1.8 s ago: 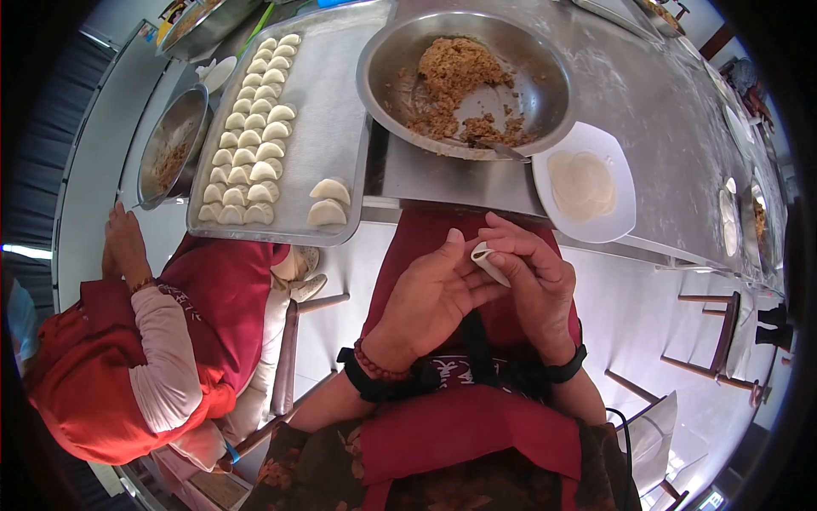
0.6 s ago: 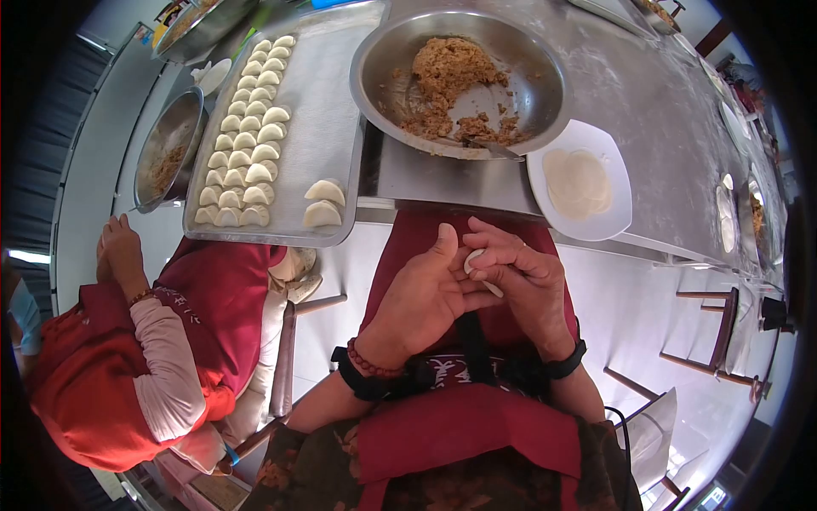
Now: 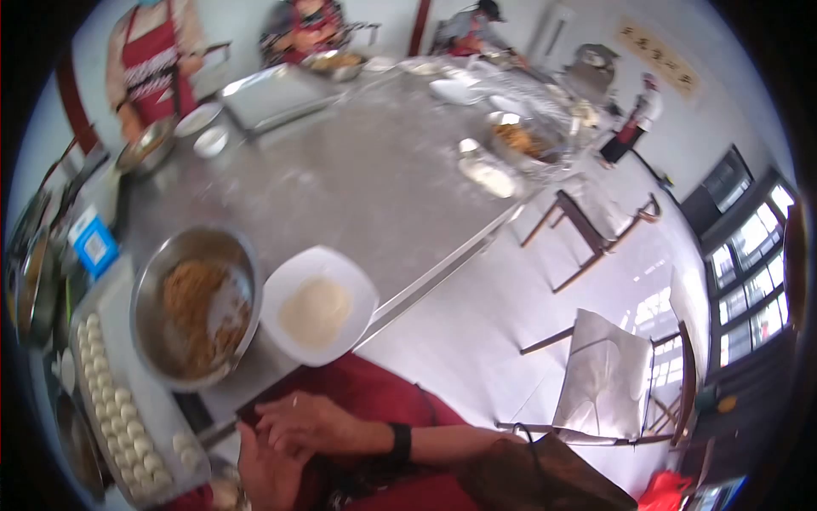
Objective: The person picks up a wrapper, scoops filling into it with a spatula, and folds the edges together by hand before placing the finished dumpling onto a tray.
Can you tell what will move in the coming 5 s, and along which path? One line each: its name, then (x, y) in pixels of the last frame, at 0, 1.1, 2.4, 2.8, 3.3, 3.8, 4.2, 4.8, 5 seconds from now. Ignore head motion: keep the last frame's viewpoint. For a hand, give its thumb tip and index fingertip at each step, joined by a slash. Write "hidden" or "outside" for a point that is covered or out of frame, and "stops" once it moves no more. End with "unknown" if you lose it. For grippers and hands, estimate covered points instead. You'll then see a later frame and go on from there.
left hand: (235, 424)/(266, 412) (239, 419)/(274, 410) (239, 423)/(276, 414) (241, 425)/(276, 416) (245, 422)/(286, 405) (238, 432)/(283, 416) (241, 434)/(286, 419) (236, 434)/(285, 418) (231, 436)/(279, 416)
right hand: (281, 439)/(268, 427) (288, 440)/(281, 435) (290, 444)/(281, 439) (293, 446)/(285, 442) (294, 449)/(282, 437) (293, 458)/(282, 450) (294, 462)/(282, 455) (296, 461)/(278, 450) (293, 462)/(268, 440)

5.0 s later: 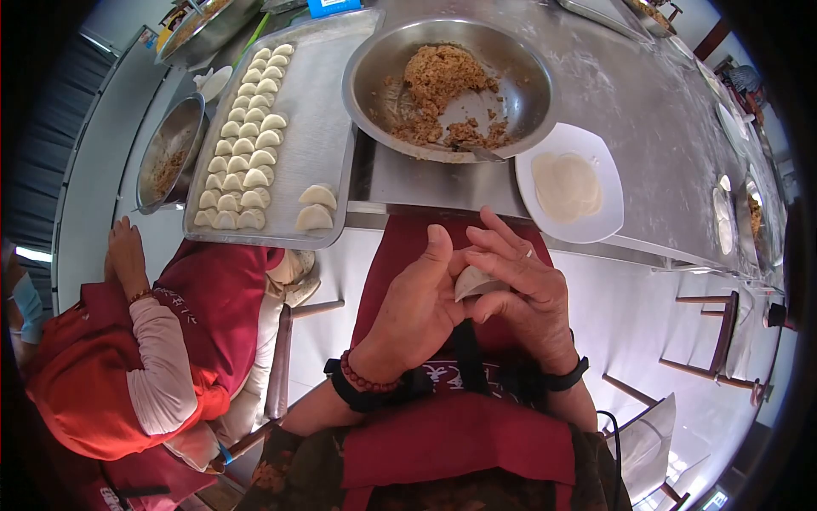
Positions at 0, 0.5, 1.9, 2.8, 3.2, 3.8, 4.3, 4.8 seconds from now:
left hand: (426, 226)/(498, 247) (437, 231)/(498, 248) (451, 244)/(492, 234) (444, 239)/(490, 240) (430, 230)/(486, 244) (429, 225)/(487, 243) (421, 223)/(491, 245) (421, 220)/(491, 242)
right hand: (468, 304)/(467, 263) (483, 281)/(481, 273) (476, 297)/(483, 244) (482, 282)/(484, 263) (471, 298)/(473, 284) (468, 306)/(467, 286) (476, 287)/(473, 265) (473, 286)/(468, 270)

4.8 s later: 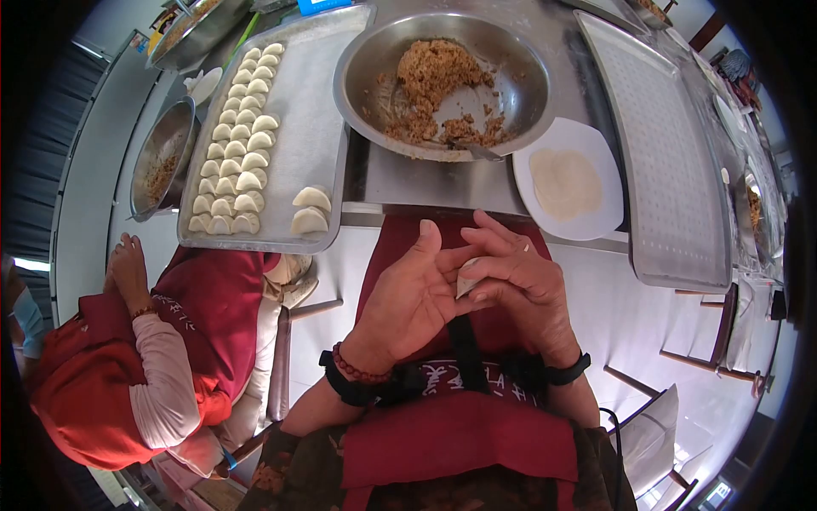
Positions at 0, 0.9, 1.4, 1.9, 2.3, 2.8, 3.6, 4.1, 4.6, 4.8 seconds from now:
folded dumpling: (467, 277) (470, 271) (475, 261) (468, 274) (464, 280) (465, 274) (654, 253) (646, 261) stops
left hand: (418, 222)/(490, 243) (411, 223)/(480, 231) (408, 217)/(483, 227) (424, 227)/(483, 244) (415, 221)/(482, 242) (421, 216)/(483, 240) (469, 222)/(515, 254) (479, 224)/(516, 255) (496, 217)/(527, 246) (504, 215)/(528, 243)
right hand: (472, 288)/(467, 273) (468, 286)/(471, 235) (476, 278)/(484, 227) (461, 298)/(468, 291) (468, 296)/(462, 267) (480, 275)/(473, 271) (663, 239)/(662, 229) (655, 252)/(654, 246) (563, 251)/(580, 216) (553, 237)/(573, 195)

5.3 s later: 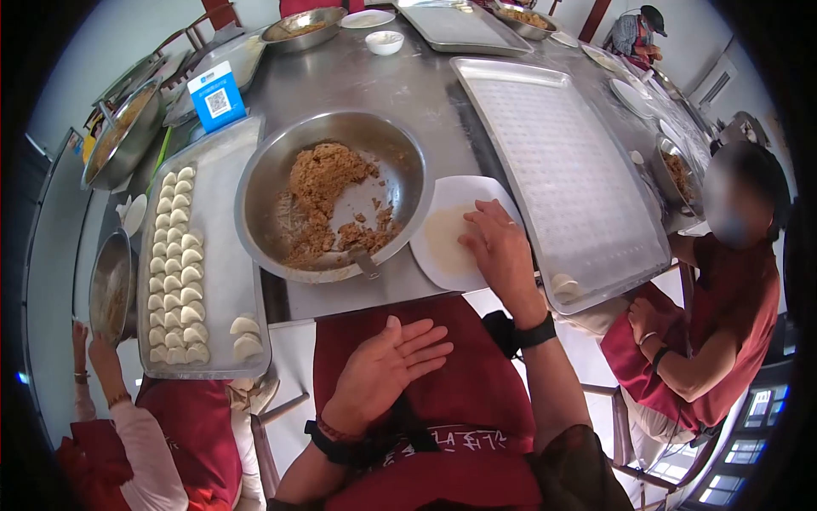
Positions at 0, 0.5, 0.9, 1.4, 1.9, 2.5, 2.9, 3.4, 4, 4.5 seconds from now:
round dumpling wrapper: (454, 238) (454, 238) (454, 238) (454, 238) (460, 234) (450, 264) (386, 327) (352, 335) (335, 333) (337, 315)
flat metal spatula: (364, 262) (364, 262) (364, 262) (364, 262) (364, 262) (364, 262) (364, 262) (364, 262) (363, 244) (351, 237)
right hand: (467, 238)/(472, 218) (460, 234)/(466, 229) (481, 209)/(481, 205) (487, 204)/(486, 201) (477, 205)/(484, 204) (455, 272)/(456, 261) (417, 344)/(409, 335) (384, 287)/(383, 257) (378, 246)/(376, 231) (378, 236)/(373, 225)

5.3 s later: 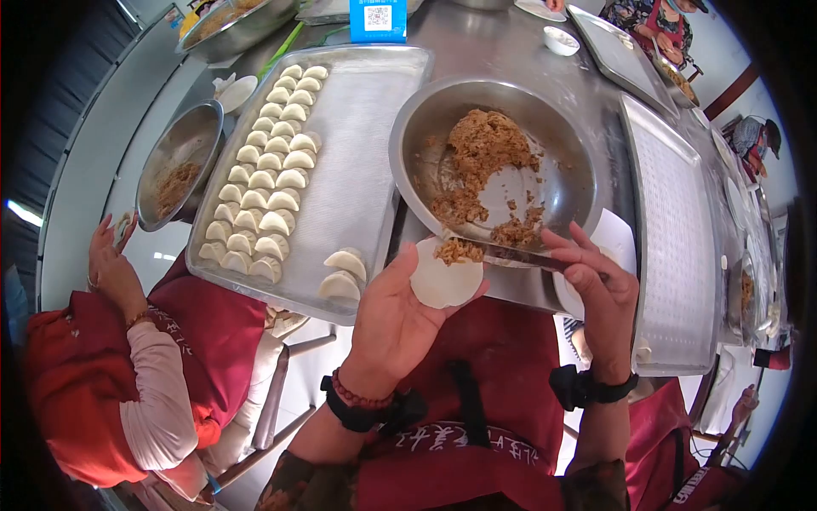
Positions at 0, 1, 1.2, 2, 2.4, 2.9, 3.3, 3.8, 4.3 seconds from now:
round dumpling wrapper: (446, 272) (452, 286) (456, 287) (461, 280) (460, 284) (459, 296) (458, 297) (463, 275) (468, 285)
flat metal spatula: (500, 253) (536, 235) (528, 231) (515, 274) (487, 317) (473, 334) (487, 320) (518, 285) (496, 306)
left hand: (404, 242)/(450, 233) (409, 255)/(459, 254) (415, 253)/(461, 249) (417, 248)/(469, 239) (413, 258)/(469, 252) (411, 269)/(467, 270) (409, 271)/(466, 274) (409, 245)/(463, 236) (421, 256)/(476, 250)
right hand: (566, 266)/(554, 253) (576, 255)/(576, 241) (565, 244)/(564, 235) (566, 304)/(560, 288) (522, 374)/(523, 364) (516, 377)/(508, 379) (520, 371)/(522, 368) (541, 349)/(550, 327) (524, 369)/(532, 355)

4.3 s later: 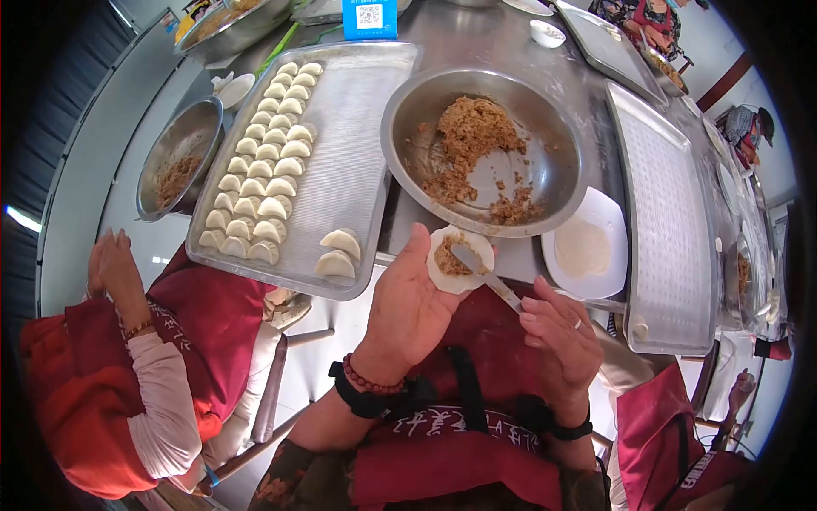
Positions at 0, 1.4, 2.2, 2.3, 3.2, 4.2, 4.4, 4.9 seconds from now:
round dumpling wrapper: (460, 259) (458, 271) (473, 289) (476, 294) (501, 321) stops
flat metal spatula: (486, 276) (551, 235) (533, 225) stops
left hand: (411, 226)/(465, 221) (408, 241)/(461, 239) (425, 255)/(482, 258) (431, 258)/(488, 263) (474, 290)/(515, 292) (509, 333)/(517, 302) (501, 329)/(511, 294) (506, 335)/(518, 299)
right hand: (517, 337)/(524, 320) (580, 266)/(580, 257) (558, 266)/(576, 237) (550, 289)/(570, 263) (511, 341)/(519, 331) (519, 328)/(531, 290) (521, 332)/(517, 293) (532, 324)/(517, 312)

